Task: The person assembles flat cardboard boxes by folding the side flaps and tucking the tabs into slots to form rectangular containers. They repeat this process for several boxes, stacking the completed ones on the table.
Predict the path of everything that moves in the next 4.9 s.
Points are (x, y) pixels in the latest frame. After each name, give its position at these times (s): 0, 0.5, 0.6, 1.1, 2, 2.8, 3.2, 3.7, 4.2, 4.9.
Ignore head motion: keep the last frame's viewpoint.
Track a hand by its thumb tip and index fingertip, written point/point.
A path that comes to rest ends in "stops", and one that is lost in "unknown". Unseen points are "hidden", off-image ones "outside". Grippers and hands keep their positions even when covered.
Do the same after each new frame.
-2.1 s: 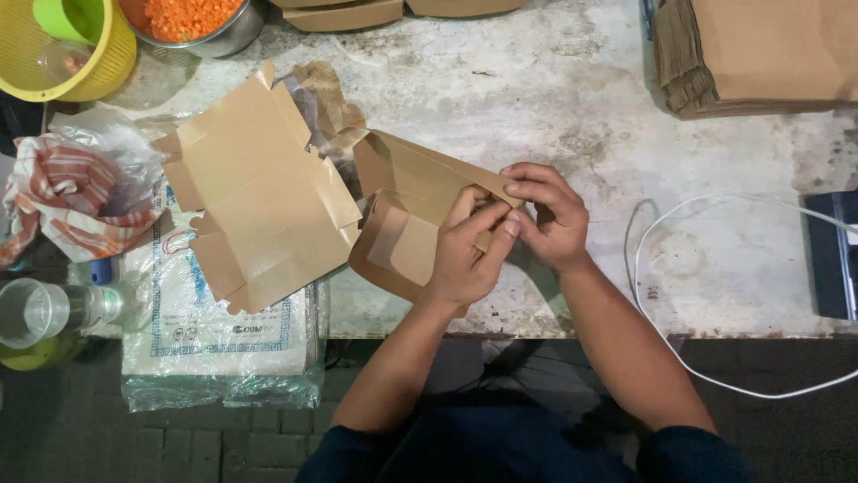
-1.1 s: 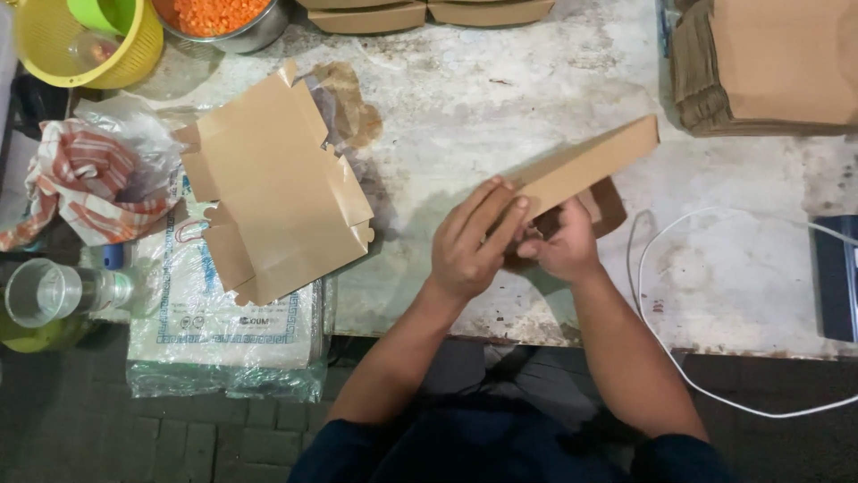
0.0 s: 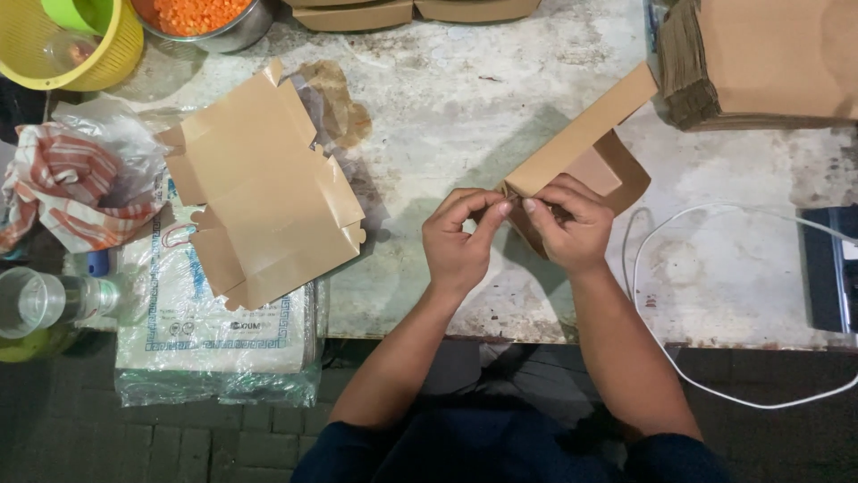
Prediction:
brown cardboard clamshell box: (581, 158) (573, 161) (579, 172) (574, 171) (524, 149) (492, 145) (489, 147) (490, 158) (494, 151) (495, 145)
left hand: (508, 202)/(504, 196) (517, 207)/(511, 200) (515, 206)/(508, 200) (513, 206)/(512, 200) (442, 182)/(426, 158) (432, 192)/(411, 168) (438, 194)/(417, 182) (465, 215)/(448, 196) (473, 219)/(458, 202) (496, 234)/(483, 198)
right hand: (523, 196)/(528, 195) (522, 201)/(527, 199) (522, 202)/(529, 198) (522, 205)/(522, 198) (576, 176)/(573, 171) (529, 183)/(541, 149) (512, 197)/(516, 159) (484, 241)/(491, 200) (490, 215)/(487, 204) (496, 220)/(495, 188)

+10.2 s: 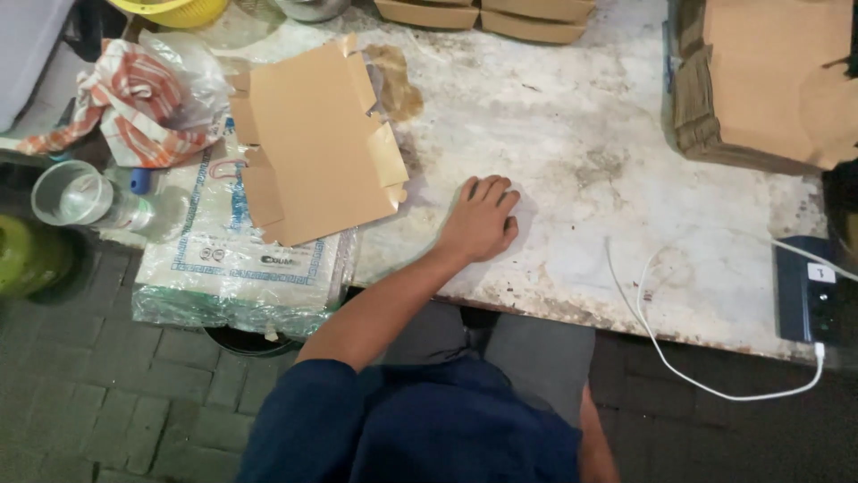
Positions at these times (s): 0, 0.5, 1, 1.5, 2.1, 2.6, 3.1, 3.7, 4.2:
brown die-cut cardboard box blank: (316, 141) (316, 141) (378, 154) (509, 133) (532, 118) (523, 124) (506, 134) (463, 105) (458, 106)
left hand: (513, 221)/(517, 198) (475, 218)/(474, 201) (438, 226)/(441, 217) (545, 234)/(551, 226) (441, 172)/(436, 160) (469, 177)/(455, 164) (517, 185)/(504, 172) (499, 176)/(496, 173) (508, 184)/(502, 185)

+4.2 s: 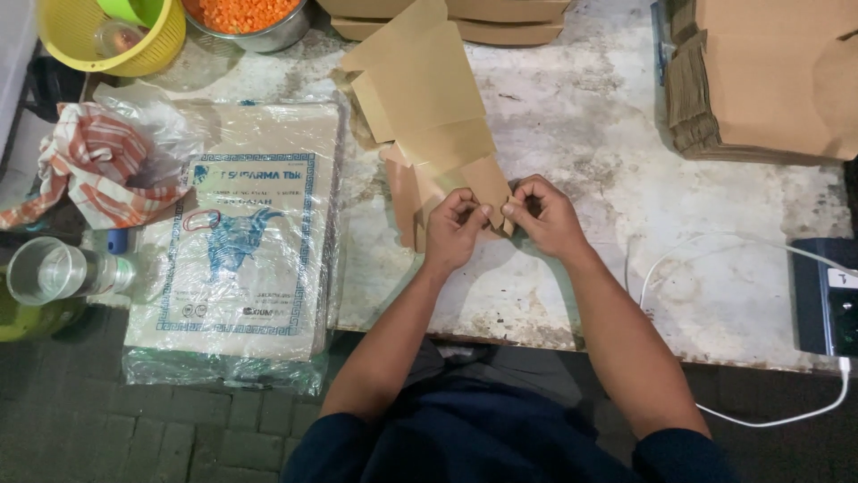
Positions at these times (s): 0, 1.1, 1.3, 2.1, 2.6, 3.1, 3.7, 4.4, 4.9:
brown die-cut cardboard box blank: (426, 131) (438, 137) (436, 134) (437, 135) (435, 136) (431, 137) (450, 141) (398, 223) (395, 223)
left hand: (489, 206)/(484, 208) (510, 233)/(504, 208) (480, 222)/(486, 215) (452, 223)/(449, 216) (434, 222)/(435, 229) (438, 223)/(436, 208) (429, 217)/(411, 200) (472, 218)/(476, 217) (461, 206)/(469, 209)
right hand: (504, 209)/(516, 207) (504, 230)/(514, 194) (507, 222)/(511, 194) (504, 208)/(522, 204) (505, 209)/(513, 207) (518, 207)/(522, 199) (442, 257)/(442, 239) (535, 208)/(518, 207) (504, 208)/(491, 202)

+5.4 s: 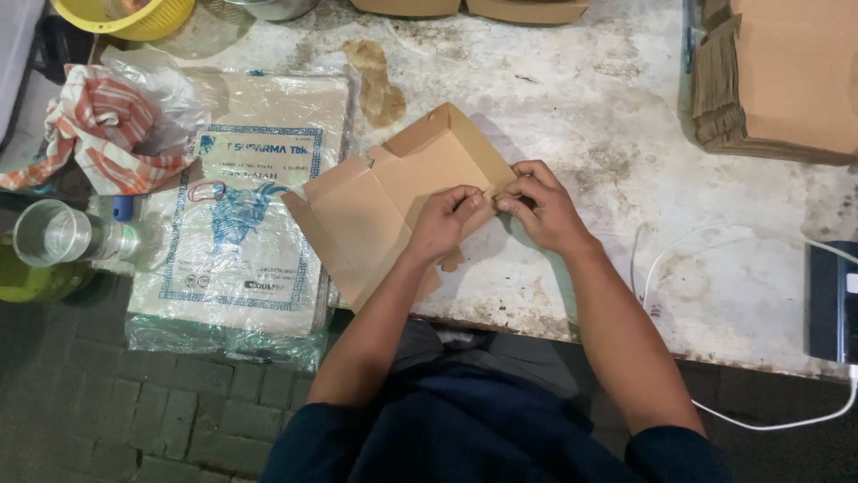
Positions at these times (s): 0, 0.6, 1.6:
left hand: (476, 195)/(485, 204) (493, 206)/(496, 213) (497, 216)/(499, 212)
right hand: (498, 203)/(505, 198) (501, 221)/(513, 216) (506, 206)/(521, 207)

